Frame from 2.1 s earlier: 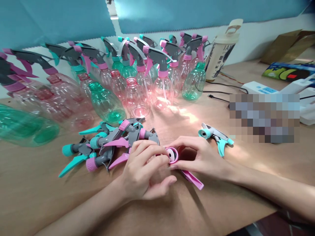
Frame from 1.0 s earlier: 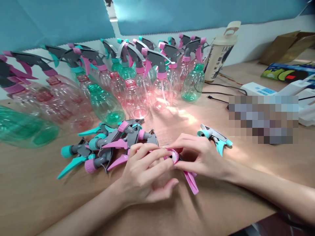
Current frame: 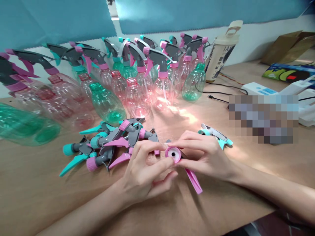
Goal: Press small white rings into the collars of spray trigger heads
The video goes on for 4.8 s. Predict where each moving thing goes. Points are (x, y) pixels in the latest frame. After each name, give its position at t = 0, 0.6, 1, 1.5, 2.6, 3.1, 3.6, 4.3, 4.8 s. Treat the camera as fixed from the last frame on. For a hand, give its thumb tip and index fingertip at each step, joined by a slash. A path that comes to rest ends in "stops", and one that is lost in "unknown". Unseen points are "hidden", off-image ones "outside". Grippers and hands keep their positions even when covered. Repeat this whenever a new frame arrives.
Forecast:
pink and grey spray trigger head: (184, 166) (184, 168) (184, 172) (184, 171) (169, 156) (103, 149) (104, 140) (112, 139) (112, 139)
small white ring: (173, 155) (172, 157) (171, 162) (172, 161) (158, 158) hidden hidden hidden hidden
small white ring: hidden hidden hidden hidden hidden hidden hidden (204, 147) (202, 135)
left hand: (170, 169)/(172, 164) (171, 171)/(172, 160) (172, 170)/(172, 157) (173, 176)/(172, 169) (134, 217)/(141, 225) outside/(61, 232) (57, 212)/(68, 204) (84, 145)/(87, 142) (132, 151)/(133, 148)
right hand: (175, 162)/(167, 148) (175, 165)/(166, 150) (174, 171)/(163, 154) (175, 168)/(165, 153) (152, 168)/(162, 154) (72, 163)/(99, 161) (84, 140)/(107, 145) (210, 137)/(207, 133) (204, 144)/(196, 130)

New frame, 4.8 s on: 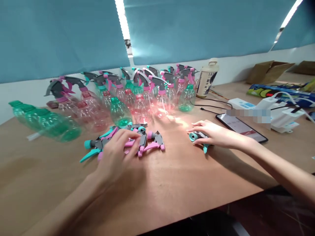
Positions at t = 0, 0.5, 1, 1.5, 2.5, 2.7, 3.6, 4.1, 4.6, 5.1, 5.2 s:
teal and grey spray trigger head: (200, 139) (171, 152) (174, 158) (175, 159) (173, 162) (172, 163) (175, 155) (175, 157) (176, 163) stops
small white ring: (192, 137) (165, 145) (166, 151) (167, 152) (165, 156) (165, 157) (159, 153) (160, 150) (167, 153) stops
left hand: (138, 140)/(139, 139) (161, 154)/(164, 148) (162, 157)/(164, 147) (162, 154)/(166, 149) (161, 155)/(162, 155) (160, 156)/(163, 155) (153, 152)/(157, 154) (155, 151)/(161, 150) (160, 161)/(168, 151) (160, 163)/(163, 155) (161, 165)/(163, 156)
right hand: (194, 143)/(188, 133) (169, 152)/(162, 142) (167, 158)/(160, 148) (166, 159)/(159, 148) (165, 163)/(158, 153) (165, 163)/(158, 154) (170, 155)/(164, 144) (168, 160)/(163, 148) (167, 166)/(163, 151) stops

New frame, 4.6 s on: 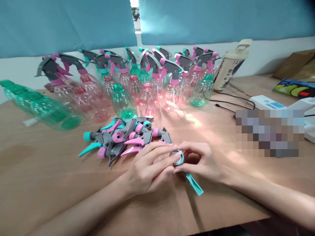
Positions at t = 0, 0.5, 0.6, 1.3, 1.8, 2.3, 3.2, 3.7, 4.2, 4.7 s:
teal and grey spray trigger head: (187, 168) (187, 168) (187, 169) (186, 175) (186, 173) (186, 172) (185, 173) stops
small white ring: (178, 158) (178, 157) (178, 157) (178, 162) (178, 161) (179, 160) (176, 162) stops
left hand: (170, 168)/(181, 158) (171, 172)/(173, 161) (172, 176)/(174, 163) (178, 192)/(179, 169) (178, 193)/(179, 172) (183, 193)/(180, 168) (184, 196)/(179, 169) (181, 185)/(177, 169) (180, 187)/(178, 170) (180, 187)/(179, 169)

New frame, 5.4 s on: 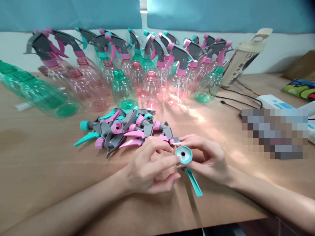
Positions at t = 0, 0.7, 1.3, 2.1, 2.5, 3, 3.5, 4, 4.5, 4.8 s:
teal and grey spray trigger head: (188, 167) (187, 171) (187, 171) (186, 165) (162, 132) (140, 122) hidden hidden hidden hidden
teal and grey spray trigger head: (93, 129) (93, 129) (93, 129) (93, 129) (93, 129) (93, 129) (94, 130) (75, 137) (76, 140) (77, 141)
pile of pink and teal spray heads: (131, 129) (131, 129) (131, 129) (131, 129) (131, 129) (131, 129) (130, 131) (114, 137) (110, 140) (108, 142)
small white ring: (184, 154) (180, 160) (178, 157) (178, 153) (159, 121) hidden hidden hidden hidden hidden
left hand: (176, 172)/(180, 161) (185, 177)/(179, 159) (185, 185)/(182, 166) (182, 175)/(183, 156) (134, 184)/(139, 183) (70, 180)/(83, 175) (127, 137)/(124, 118) (101, 143)/(104, 127) unknown
right hand: (182, 163)/(180, 148) (180, 167)/(175, 154) (180, 168)/(176, 153) (179, 161)/(175, 146) (155, 132)/(157, 120) (142, 120)/(150, 113) (136, 140)/(142, 112) (113, 151)/(126, 115) unknown

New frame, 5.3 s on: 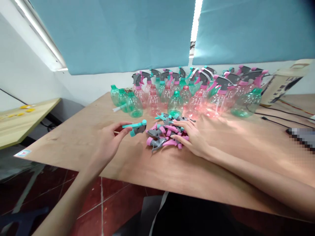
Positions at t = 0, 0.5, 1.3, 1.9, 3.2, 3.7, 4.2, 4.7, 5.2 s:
teal and grey spray trigger head: (137, 128) (204, 147) (218, 133) (212, 135) (213, 140) (212, 143) (212, 143) (213, 141) (214, 141)
small white ring: hidden (209, 149) (224, 132) (218, 132) (220, 138) (221, 142) stops
left hand: (133, 127)/(133, 126) (202, 126)/(192, 139) (226, 147)/(229, 134) (217, 150)/(224, 144) (220, 147)/(221, 137) (218, 147)/(225, 144) (216, 147)/(224, 148) (218, 144)/(220, 139) (216, 145)/(218, 138)
right hand: (173, 135)/(171, 125) (214, 176)/(208, 131) (226, 137)/(222, 131) (221, 136)/(217, 128) (222, 142)/(219, 135) (222, 145)/(219, 138) stops

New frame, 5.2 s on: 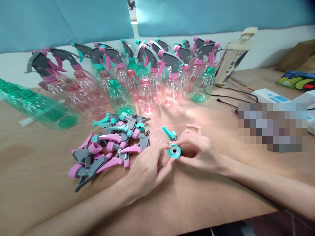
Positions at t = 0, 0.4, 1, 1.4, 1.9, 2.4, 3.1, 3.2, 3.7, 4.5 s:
teal and grey spray trigger head: (173, 144) (173, 145) (173, 144) (173, 145) (174, 145) (175, 143) (175, 144) (175, 144) (175, 144) (183, 130)
left hand: (169, 159)/(171, 150) (170, 162)/(176, 152) (169, 162)/(173, 151) (169, 162)/(171, 155) (169, 161)/(173, 151) (169, 161)/(174, 147) (168, 160)/(174, 148) (168, 160)/(174, 149) (167, 157)/(174, 150) (164, 156)/(167, 158)
right hand: (176, 155)/(173, 148) (174, 157)/(172, 151) (174, 157)/(171, 150) (173, 158)/(171, 150) (174, 157)/(171, 150) (174, 157)/(170, 148) (175, 157)/(170, 148) (175, 157)/(170, 148) (174, 157)/(170, 148) (181, 140)/(182, 132)

